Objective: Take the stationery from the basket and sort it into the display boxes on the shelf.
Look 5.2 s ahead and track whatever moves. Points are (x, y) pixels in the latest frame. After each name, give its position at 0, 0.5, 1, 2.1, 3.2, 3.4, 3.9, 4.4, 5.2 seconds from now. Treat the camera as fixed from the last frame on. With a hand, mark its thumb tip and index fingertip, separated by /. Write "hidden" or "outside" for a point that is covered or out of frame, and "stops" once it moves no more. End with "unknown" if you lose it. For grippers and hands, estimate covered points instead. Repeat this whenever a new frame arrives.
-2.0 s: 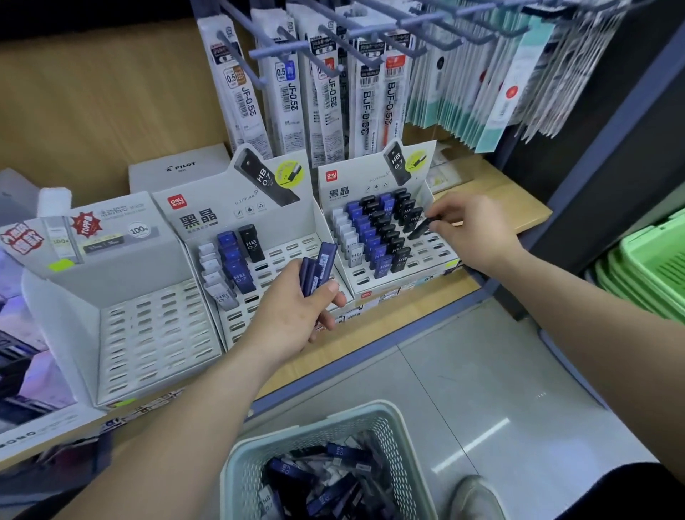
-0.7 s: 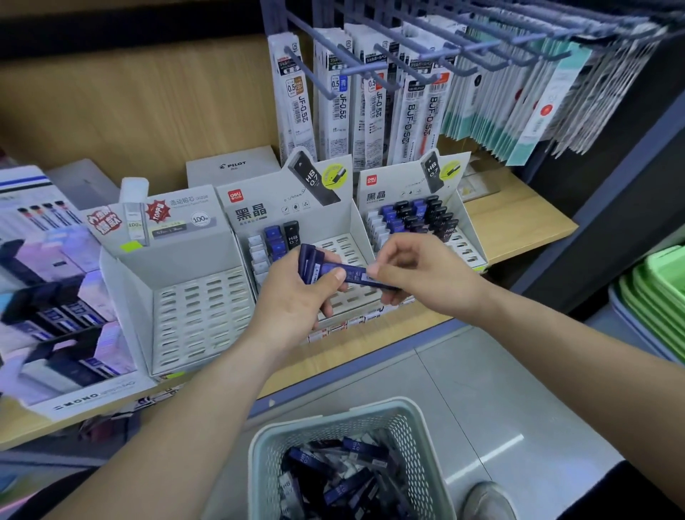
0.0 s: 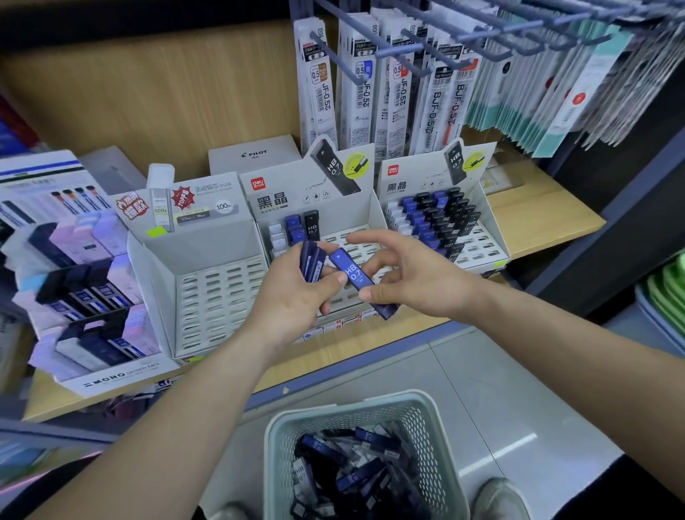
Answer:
blue pencil lead case: (362, 282) (344, 264) (309, 256) (306, 261) stops
blue pencil lead case: (318, 263) (273, 287) (256, 287) (309, 266) (342, 274) (319, 263) (311, 271) hidden hidden
blue pencil lead case: (307, 259) (264, 287) (249, 288) (273, 274) (289, 282) (275, 286) (263, 289) (275, 287) (292, 293)
left hand: (341, 271)/(336, 251) (277, 297)/(288, 284) (256, 295)/(266, 288) (289, 276)/(295, 276) (290, 295)/(306, 288) (272, 297)/(288, 295) (258, 301)/(263, 291) (273, 300)/(268, 288) (288, 311)/(286, 290)
right hand: (360, 295)/(346, 244) (337, 264)/(335, 228) (315, 245)/(316, 234) (315, 259)/(316, 252) (344, 259)/(341, 240) (327, 248)/(329, 239) (317, 255)/(307, 251) (288, 277)/(276, 270) (292, 277)/(287, 258)

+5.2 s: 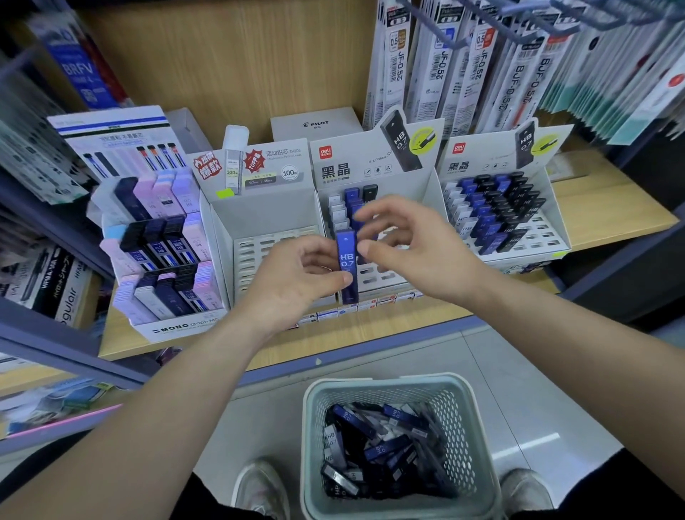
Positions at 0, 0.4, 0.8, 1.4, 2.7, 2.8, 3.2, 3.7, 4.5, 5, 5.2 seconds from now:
blue pencil lead case: (347, 265) (375, 242) (375, 254) (365, 259) stops
pale green plastic basket: (397, 447) (397, 447) (397, 447) (397, 447) (384, 440) (385, 439) (381, 456) (381, 459) (383, 458) (392, 468) (392, 469)
clear lead case with white cap: hidden hidden hidden hidden hidden hidden hidden hidden hidden (405, 450) (418, 443)
blue pencil lead case: hidden hidden hidden hidden hidden hidden hidden hidden hidden (334, 480) (354, 493)
bunch of grey and dark lead cases: hidden hidden hidden hidden hidden hidden hidden (402, 430) (388, 434) (365, 426) (375, 428)
left hand: (350, 279)/(351, 259) (341, 285)/(341, 268) (338, 297)/(334, 272) (358, 310)/(357, 292) (420, 455)/(405, 412) (421, 458)/(404, 414) (416, 466)/(396, 418) (413, 459)/(395, 421) (398, 456)/(379, 425) (387, 443)/(369, 439) (401, 444)/(388, 442)
right hand: (360, 246)/(357, 227) (382, 228)/(375, 219) (380, 242)/(372, 237) (398, 259)/(400, 247) (468, 433)/(473, 440) (468, 434)/(475, 442) (462, 432)/(469, 444) (462, 432)/(470, 447) (461, 432)/(469, 445) (448, 431)/(450, 422) (423, 431)/(424, 434)

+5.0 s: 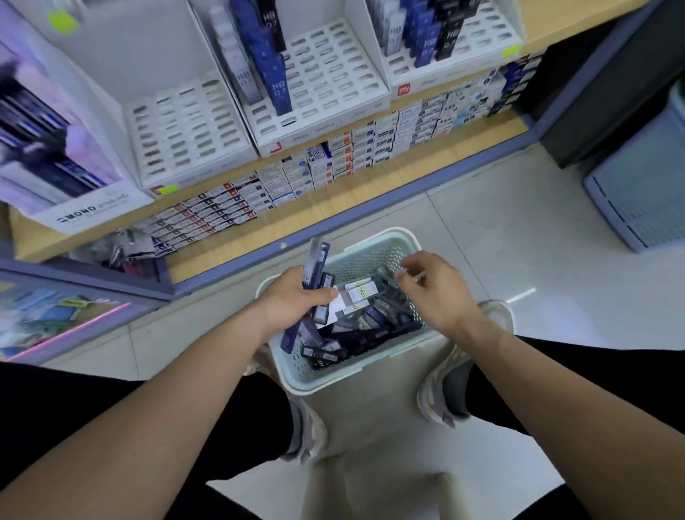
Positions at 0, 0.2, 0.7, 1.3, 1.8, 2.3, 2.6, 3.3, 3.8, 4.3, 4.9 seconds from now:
clear lead case with white cap: (359, 293) (367, 282) (378, 289) (378, 286) (372, 288) (376, 282) (375, 281) (389, 261) (381, 165) (337, 152) (97, 53)
clear lead case with white cap: hidden hidden hidden hidden hidden hidden hidden hidden (289, 227) (268, 220) (133, 227)
clear lead case with white cap: hidden hidden hidden (365, 272) (358, 271) (351, 256) (352, 253) (337, 231) (266, 120) (237, 146) (72, 176)
blue pencil lead case: (294, 327) (310, 331) (329, 333) (331, 330) (329, 330) (333, 326) (327, 323) (314, 315) (236, 262) (230, 259) (108, 281)
bunch of grey and dark lead cases: (318, 279) (323, 276) (354, 280) (353, 279) (348, 278) (346, 278) (346, 276) (336, 259) (266, 174) (244, 181) (99, 209)
left hand: (340, 289)/(325, 290) (349, 285)/(338, 286) (377, 298)/(372, 282) (374, 287)/(368, 277) (370, 287)/(364, 272) (370, 282)/(357, 268) (369, 281)/(353, 264) (360, 267)/(345, 248) (312, 187)/(282, 152) (286, 190)/(259, 179) (130, 204)/(114, 189)
right hand: (398, 268)/(402, 263) (370, 270)/(376, 275) (377, 269)/(375, 267) (383, 265)/(376, 268) (374, 275)/(373, 270) (380, 273)/(373, 268) (378, 273)/(378, 267) (384, 246)/(382, 243) (386, 162)/(383, 140) (349, 110)/(340, 81) (99, 33)/(92, 25)

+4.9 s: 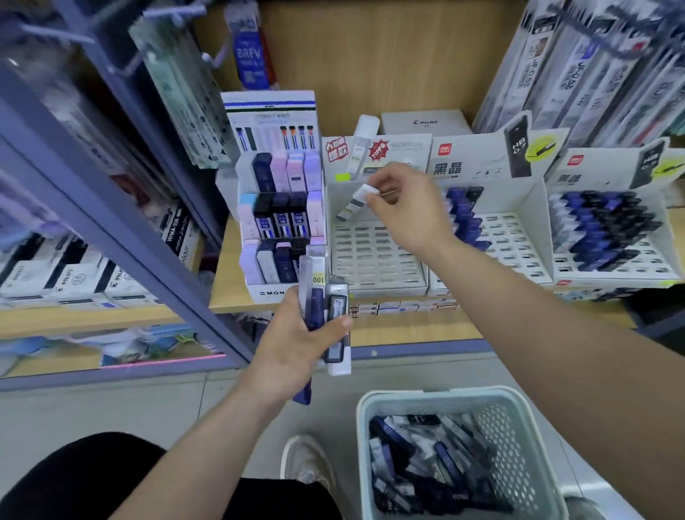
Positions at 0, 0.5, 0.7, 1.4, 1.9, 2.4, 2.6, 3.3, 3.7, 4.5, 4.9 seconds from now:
clear lead case with white cap: (358, 203) (349, 205) (342, 206) stops
clear lead case with white cap: (340, 332) (333, 326) (335, 326) (404, 333) (439, 327) (456, 289) (448, 260) (376, 201) (368, 205) (361, 206) (361, 206)
clear lead case with white cap: (317, 281) (305, 273) (308, 273) (378, 276) (405, 275) (392, 275) (383, 275) (335, 270) (336, 267) (341, 266) (391, 258)
clear lead case with white cap: hidden hidden hidden hidden hidden hidden hidden hidden hidden (356, 289) (389, 305)
blue pencil lead case: (306, 370) (300, 367) (300, 366) (364, 374) (391, 375) (372, 372) (365, 371) (327, 365) (327, 363) (331, 363) (362, 367)
bunch of grey and dark lead cases: (322, 310) (311, 303) (312, 302) (378, 306) (402, 305) (384, 305) (376, 303) (334, 300) (335, 297) (339, 297) (373, 299)
left hand: (349, 316)/(336, 297) (339, 308)/(324, 287) (340, 306)/(324, 286) (410, 322)/(395, 299) (440, 310)/(420, 292) (416, 309)/(401, 300) (416, 305)/(395, 295) (366, 298)/(352, 287) (365, 295)/(350, 289) (367, 296)/(353, 288) (405, 306)/(392, 295)
right hand: (368, 194)/(368, 190) (358, 193)/(351, 184) (352, 193)/(344, 183) (419, 320)/(412, 301) (444, 340)/(440, 308) (456, 288)/(470, 272) (469, 251)/(474, 243) (380, 193)/(384, 186) (372, 194)/(370, 188) (363, 204)/(354, 195) (391, 241)/(387, 225)

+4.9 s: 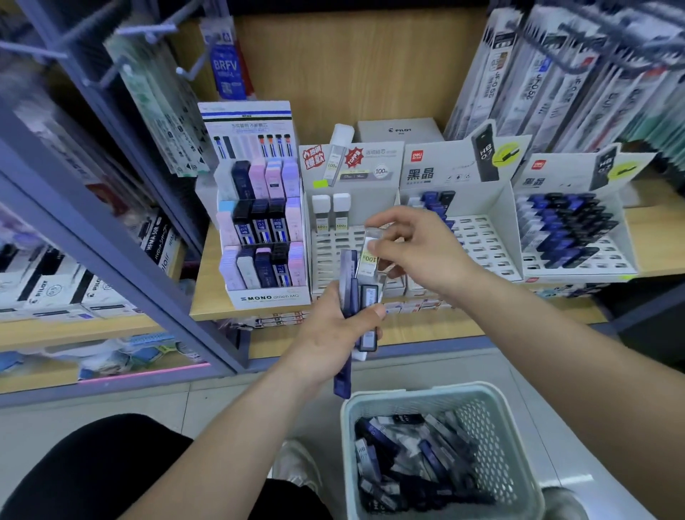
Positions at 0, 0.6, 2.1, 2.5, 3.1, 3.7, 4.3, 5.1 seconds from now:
clear lead case with white cap: (368, 261) (381, 283) (365, 211) stops
clear lead case with white cap: (368, 306) (353, 320) (335, 296) (339, 294) (361, 301) (372, 324) (401, 268) (388, 209)
blue pencil lead case: (344, 367) (336, 358) (310, 362) (313, 362) (329, 358) (319, 353) (311, 356) (311, 357)
bunch of grey and dark lead cases: (353, 300) (344, 291) (319, 295) (322, 294) (335, 290) (326, 286) (319, 287) (320, 288)
left hand: (383, 306)/(371, 296) (366, 290)/(359, 287) (350, 292)/(337, 291) (345, 298)/(336, 295) (361, 290)/(354, 281) (348, 293)/(340, 286) (338, 294)/(333, 282) (341, 297)/(333, 289)
right hand: (369, 244)/(365, 228) (399, 298)/(407, 281) (372, 196)/(365, 186) (367, 204)/(361, 193) (368, 272)/(357, 260) (388, 344)/(379, 305) (402, 253)/(403, 232) (392, 203)/(397, 197)

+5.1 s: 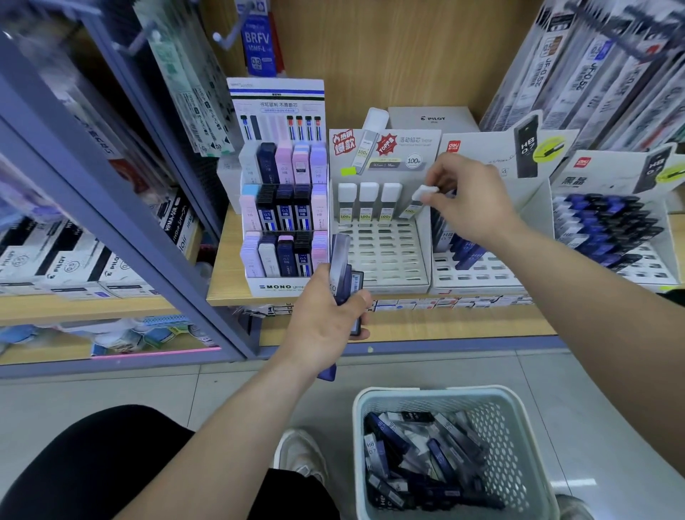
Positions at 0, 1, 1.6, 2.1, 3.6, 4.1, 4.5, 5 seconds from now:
blue pencil lead case: (331, 352) (334, 341) (363, 336) (391, 316) (483, 307) (499, 261) (483, 265) hidden
bunch of grey and dark lead cases: (344, 281) (340, 270) (355, 265) (348, 261) (429, 296) (424, 288) (423, 289) (431, 295)
left hand: (365, 291)/(356, 283) (363, 276)/(359, 267) (381, 270)/(382, 271) (375, 274)/(371, 269) (442, 314)/(436, 311) (439, 304)/(428, 300) (436, 305)/(431, 302) (444, 311)/(439, 304)
right hand: (423, 195)/(429, 190) (429, 202)/(421, 191) (363, 367)/(363, 353) (413, 331)/(410, 334) (499, 281)/(500, 270) (518, 253)/(523, 243) (495, 257)/(487, 248) (441, 261)/(448, 252)

